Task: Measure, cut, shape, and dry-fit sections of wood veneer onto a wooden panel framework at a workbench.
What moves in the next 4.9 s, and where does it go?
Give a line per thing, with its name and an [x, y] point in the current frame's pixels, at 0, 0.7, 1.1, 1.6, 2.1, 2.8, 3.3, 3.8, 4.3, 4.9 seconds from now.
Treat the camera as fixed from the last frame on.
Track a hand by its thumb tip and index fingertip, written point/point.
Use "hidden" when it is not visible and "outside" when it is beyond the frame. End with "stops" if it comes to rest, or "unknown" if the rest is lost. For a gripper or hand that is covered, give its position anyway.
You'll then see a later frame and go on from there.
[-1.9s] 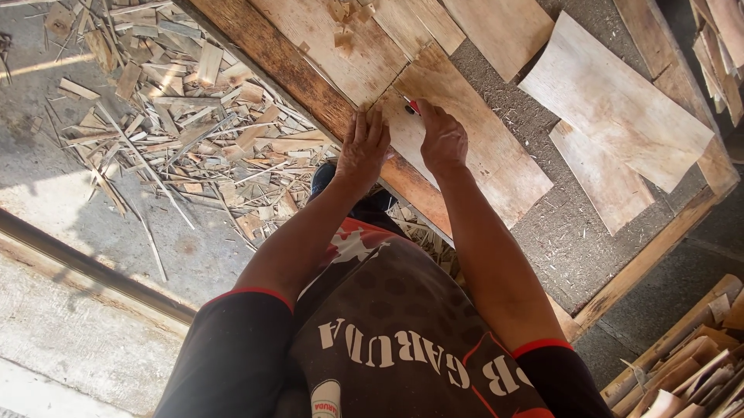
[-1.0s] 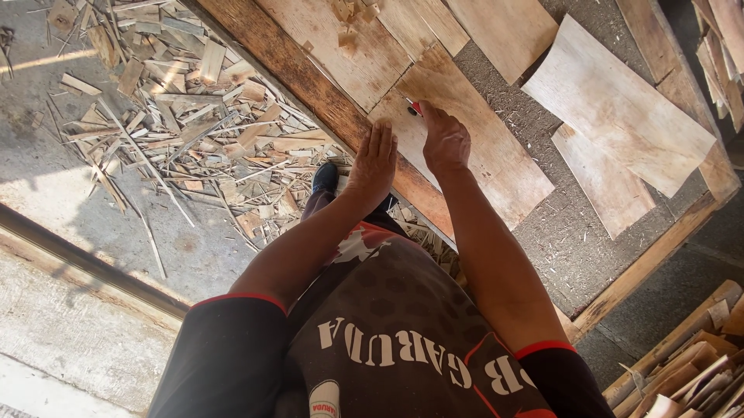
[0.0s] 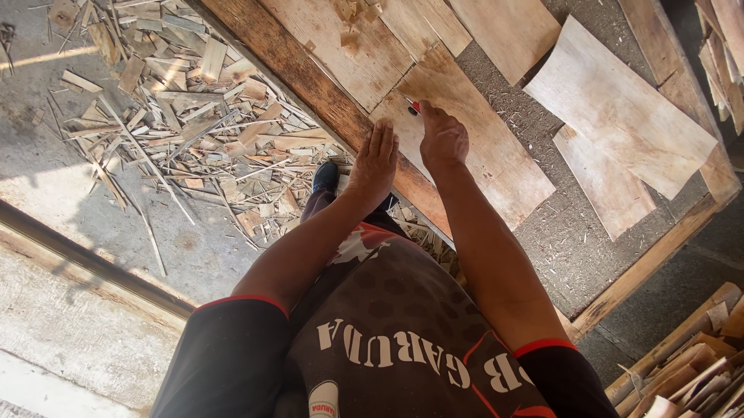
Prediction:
red utility knife: [415, 107] [435, 119] [486, 124] [662, 179] [613, 177] [577, 151] [581, 156] [577, 159] [571, 166] [564, 175]
wide veneer sheet: [468, 137] [477, 154] [493, 149] [569, 213] [536, 210] stops
left hand: [392, 162]/[394, 134] [415, 171]/[400, 156] [453, 169]/[454, 162] [562, 177]/[555, 179] [549, 169]/[549, 162] [478, 237]/[519, 213] stops
right hand: [437, 135]/[425, 103] [455, 146]/[444, 116] [502, 141]/[500, 121] [647, 201]/[688, 176] [602, 196]/[626, 177] [557, 176]/[583, 155] [561, 183]/[583, 160] [556, 184]/[580, 164] [553, 193]/[571, 170] [545, 201]/[568, 176]

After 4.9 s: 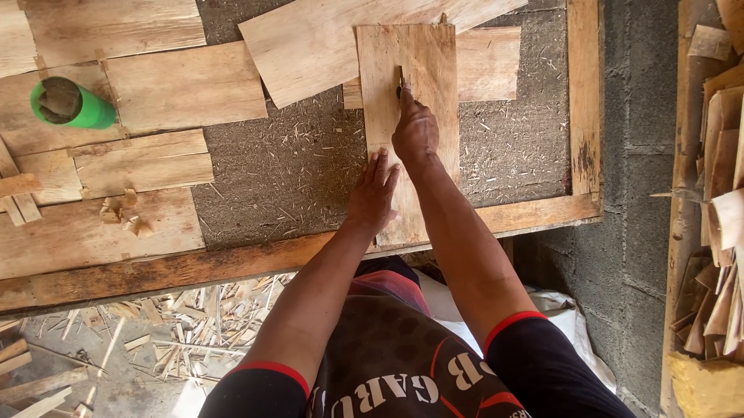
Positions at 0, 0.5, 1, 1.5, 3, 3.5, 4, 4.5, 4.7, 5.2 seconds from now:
red utility knife: [401, 88] [401, 100] [401, 109] [400, 116] [403, 137] [406, 138] [405, 96] [403, 101] [403, 106] [403, 121]
wide veneer sheet: [412, 135] [410, 134] [409, 135] [408, 131] [413, 123] [415, 122] [411, 87] [411, 90] stops
left hand: [396, 216]/[397, 163] [395, 215]/[396, 165] [396, 215]/[396, 161] [396, 213]/[395, 159] [397, 209]/[398, 155] [397, 206]/[399, 155] [393, 198]/[396, 158] stops
right hand: [414, 125]/[408, 84] [414, 136]/[409, 98] [405, 150]/[411, 106] [401, 156]/[410, 112] [415, 169]/[412, 134] [423, 168]/[416, 135] [422, 131]/[416, 96] [417, 134]/[416, 102] [411, 143]/[416, 105] [407, 156]/[415, 120]

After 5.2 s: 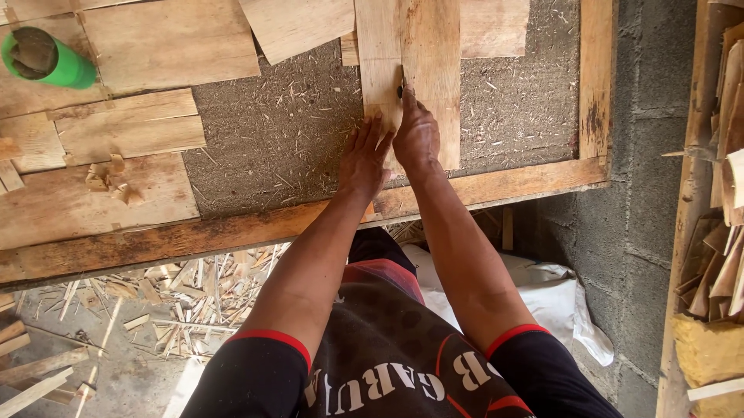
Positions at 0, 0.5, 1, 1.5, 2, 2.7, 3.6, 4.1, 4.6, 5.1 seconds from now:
red utility knife: [401, 88] [402, 107] [404, 119] [403, 130] [404, 140] [407, 162] [408, 187] [454, 166] [489, 104] [539, 91]
wide veneer sheet: [409, 58] [409, 63] [410, 63] [408, 61] [408, 60] [408, 61] [435, 56] [435, 56] [442, 42] [485, 32]
narrow veneer strip: hidden hidden hidden hidden hidden hidden [381, 59] [382, 56] [386, 46] [400, 51]
left hand: [392, 171]/[393, 124] [389, 170]/[385, 121] [391, 172]/[385, 122] [391, 170]/[384, 121] [390, 169]/[385, 121] [383, 170]/[384, 117] [388, 166]/[389, 116] [366, 135]/[369, 102] [372, 140]/[362, 113] [392, 120]/[375, 109]
right hand: [405, 126]/[414, 87] [418, 144]/[411, 107] [420, 153]/[414, 120] [416, 163]/[412, 128] [424, 177]/[414, 138] [423, 191]/[416, 159] [419, 220]/[414, 183] [446, 184]/[440, 168] [438, 136]/[480, 118] [507, 109]/[511, 110]

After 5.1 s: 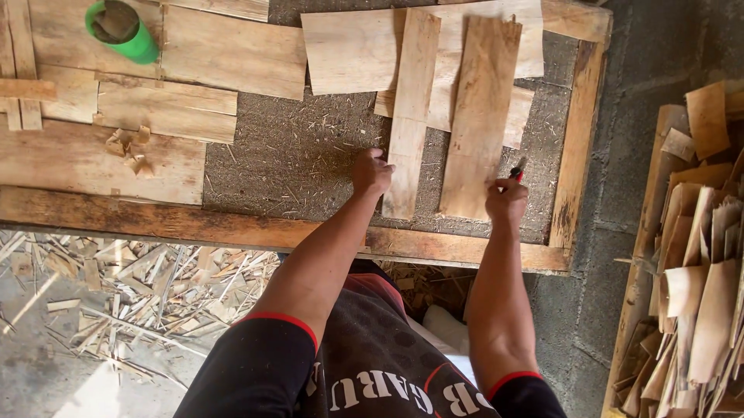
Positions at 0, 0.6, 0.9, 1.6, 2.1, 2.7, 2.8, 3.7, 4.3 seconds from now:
narrow veneer strip: [410, 114] [421, 106] [420, 106] [326, 195] [311, 204] [314, 202] [315, 201] [333, 190] [332, 188]
left hand: [391, 168]/[378, 155] [362, 185]/[359, 174] [266, 220]/[257, 211] [229, 237]/[199, 219] [227, 232]/[207, 215] [230, 232]/[213, 211] [230, 231]/[213, 211] [235, 225]/[217, 203] [233, 223]/[215, 201]
right hand: [488, 183]/[491, 185] [417, 162]/[441, 134] [403, 168]/[437, 135] [371, 223]/[357, 185] [352, 229]/[338, 193] [356, 229]/[341, 193] [358, 228]/[342, 192] [417, 195]/[424, 196] [417, 194]/[423, 195]

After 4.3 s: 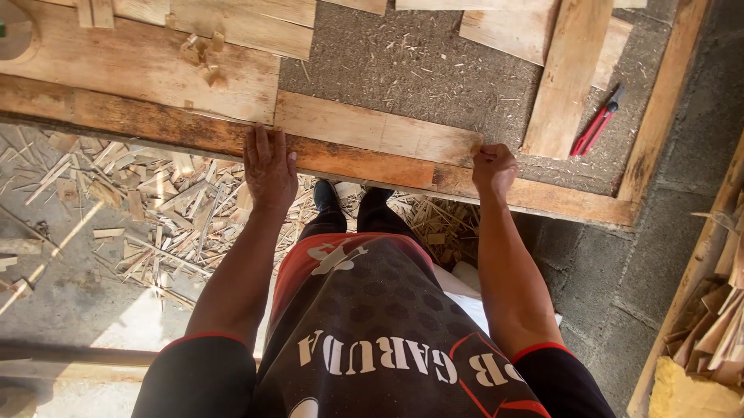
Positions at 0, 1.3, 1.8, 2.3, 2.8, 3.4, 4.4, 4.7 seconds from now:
left hand: [291, 151]/[275, 124] [300, 156]/[282, 138] [293, 157]/[300, 130] [321, 157]/[322, 136] [321, 163]/[321, 142] [318, 160]/[318, 149] [228, 56]/[229, 50] [229, 53]/[232, 50]
right hand: [476, 148]/[482, 151] [474, 158]/[482, 153] [473, 159]/[480, 155] [481, 157]/[491, 153] [392, 157]/[388, 154] [379, 162]/[371, 154] [378, 153]/[375, 142] [374, 152]/[376, 143]

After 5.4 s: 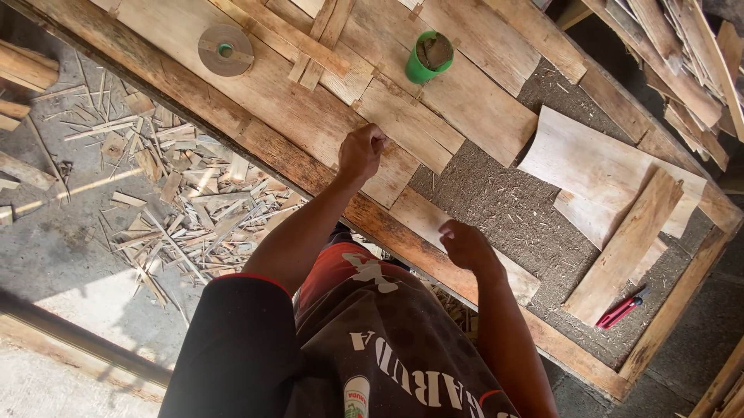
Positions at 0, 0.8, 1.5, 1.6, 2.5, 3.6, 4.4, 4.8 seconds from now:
small piece of brown paper tape: [381, 142] [400, 150] [394, 150] [394, 147] [400, 119] [422, 56] [430, 53] [437, 47]
left hand: [387, 139]/[382, 143] [402, 149]/[393, 155] [395, 150]/[388, 154] [394, 146]/[389, 151] [395, 117]/[395, 107] [419, 49]/[418, 46] [429, 44]/[395, 33] [426, 36]/[394, 27]
right hand: [443, 239]/[442, 235] [410, 162]/[411, 152] [400, 147]/[395, 156] [400, 145]/[395, 155] [408, 117]/[404, 115] [429, 65]/[426, 64] [433, 52]/[448, 46] [443, 53]/[460, 43]

